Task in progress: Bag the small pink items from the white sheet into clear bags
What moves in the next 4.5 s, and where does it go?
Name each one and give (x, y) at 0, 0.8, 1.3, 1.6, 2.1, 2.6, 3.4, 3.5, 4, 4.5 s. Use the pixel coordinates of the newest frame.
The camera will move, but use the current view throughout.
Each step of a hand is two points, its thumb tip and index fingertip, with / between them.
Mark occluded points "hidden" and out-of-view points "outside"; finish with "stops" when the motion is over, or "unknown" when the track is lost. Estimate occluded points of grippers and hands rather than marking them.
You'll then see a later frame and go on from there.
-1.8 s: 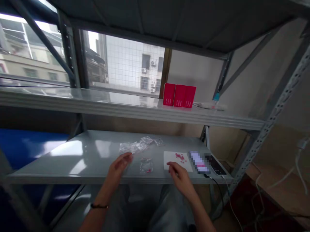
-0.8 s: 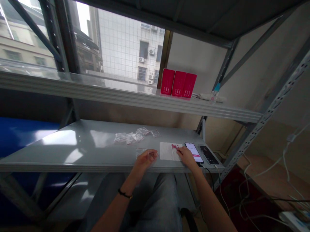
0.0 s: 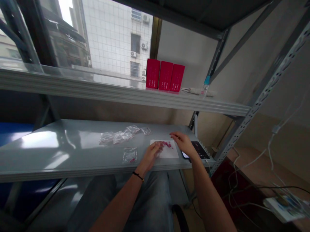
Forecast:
small clear zip bag: (159, 150) (158, 149) (158, 150) (160, 149) (160, 149) (163, 153) (166, 153) (164, 152) (163, 156) (165, 156)
left hand: (161, 143)/(164, 144) (158, 142)/(161, 143) (159, 143)/(162, 143) (158, 143)/(162, 143) (158, 143)/(163, 144) (161, 145)/(162, 148) (163, 146)/(163, 148) (162, 146)/(162, 148) (164, 148)/(164, 151) (165, 149)/(164, 156)
right hand: (171, 137)/(167, 137) (172, 145)/(171, 146) (172, 142)/(171, 143) (165, 138)/(163, 139) (164, 144)/(158, 143) (167, 147)/(165, 145) (171, 147)/(171, 150) (169, 147)/(169, 151) (163, 149)/(165, 153) (166, 148)/(171, 154)

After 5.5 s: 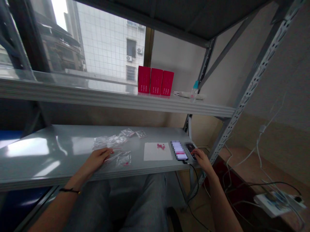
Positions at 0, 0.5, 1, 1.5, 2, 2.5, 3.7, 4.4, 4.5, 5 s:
small clear zip bag: hidden hidden (101, 142) (101, 142) (101, 142) (100, 144) (115, 215) (114, 217) (115, 216) (113, 222)
left hand: (115, 151)/(113, 156) (114, 151)/(111, 158) (110, 152)/(111, 150) (101, 146)/(102, 144) (104, 146)/(104, 144) (102, 142)/(102, 141) (113, 216)/(116, 218) (112, 218)/(119, 209) (113, 220)/(119, 206) outside/(117, 210)
right hand: (196, 155)/(193, 154) (195, 152)/(194, 150) (195, 155)/(193, 151) (201, 155)/(199, 152) (199, 154)/(196, 153) (195, 155)/(192, 153) (119, 223)/(112, 220) (119, 228)/(109, 219) (119, 229)/(109, 221) outside

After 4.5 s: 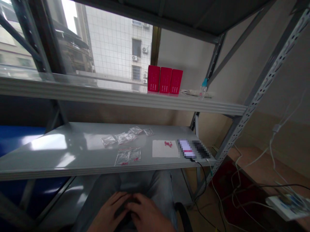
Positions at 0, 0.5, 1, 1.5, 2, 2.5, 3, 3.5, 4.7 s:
small clear zip bag: (127, 205) (126, 210) (143, 175) (156, 147) stops
left hand: (126, 209)/(131, 197) (122, 224)/(128, 201) unknown
right hand: (132, 217)/(123, 209) (131, 228)/(121, 222) (156, 182)/(153, 180) (171, 143)/(171, 145) (171, 145)/(170, 146) (173, 140)/(171, 141) (160, 135)/(159, 138) (172, 144)/(172, 143) (160, 136)/(159, 136)

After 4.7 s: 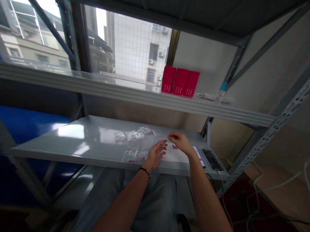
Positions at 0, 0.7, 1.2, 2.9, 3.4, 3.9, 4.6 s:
small clear zip bag: (163, 149) (168, 155) (133, 209) (130, 206) (126, 212) (117, 152) (128, 153)
left hand: (161, 140)/(166, 142) (169, 155)/(169, 155) (130, 207)/(132, 206) (127, 202)/(126, 210) (121, 205)/(120, 211) (119, 141)/(116, 146) (127, 144)/(128, 144)
right hand: (169, 137)/(168, 137) (167, 154)/(165, 156) (136, 211)/(132, 214) (131, 204)/(132, 211) unknown

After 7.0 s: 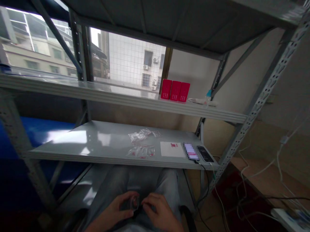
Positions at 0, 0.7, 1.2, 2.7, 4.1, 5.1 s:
small clear zip bag: (135, 203) (132, 220) (161, 164) (167, 145) stops
left hand: (132, 213)/(138, 196) outside/(136, 206) (161, 168)/(165, 158) (172, 144)/(171, 142) stops
right hand: (145, 206)/(140, 207) outside (179, 143)/(176, 142) (175, 137)/(173, 138) (177, 145)/(175, 144) (172, 140)/(168, 140)

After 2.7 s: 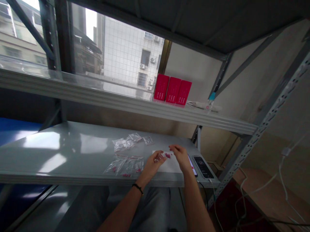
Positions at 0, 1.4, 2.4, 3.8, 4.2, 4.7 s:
small clear zip bag: (159, 159) (161, 160) (162, 158) outside outside outside
left hand: (166, 158)/(165, 154) (164, 157)/(164, 159) (164, 156)/(164, 156) (112, 228)/outside (119, 231)/outside (113, 227)/outside
right hand: (170, 148)/(167, 148) (172, 155)/(169, 154) (166, 153)/(161, 152) outside outside (124, 227)/outside

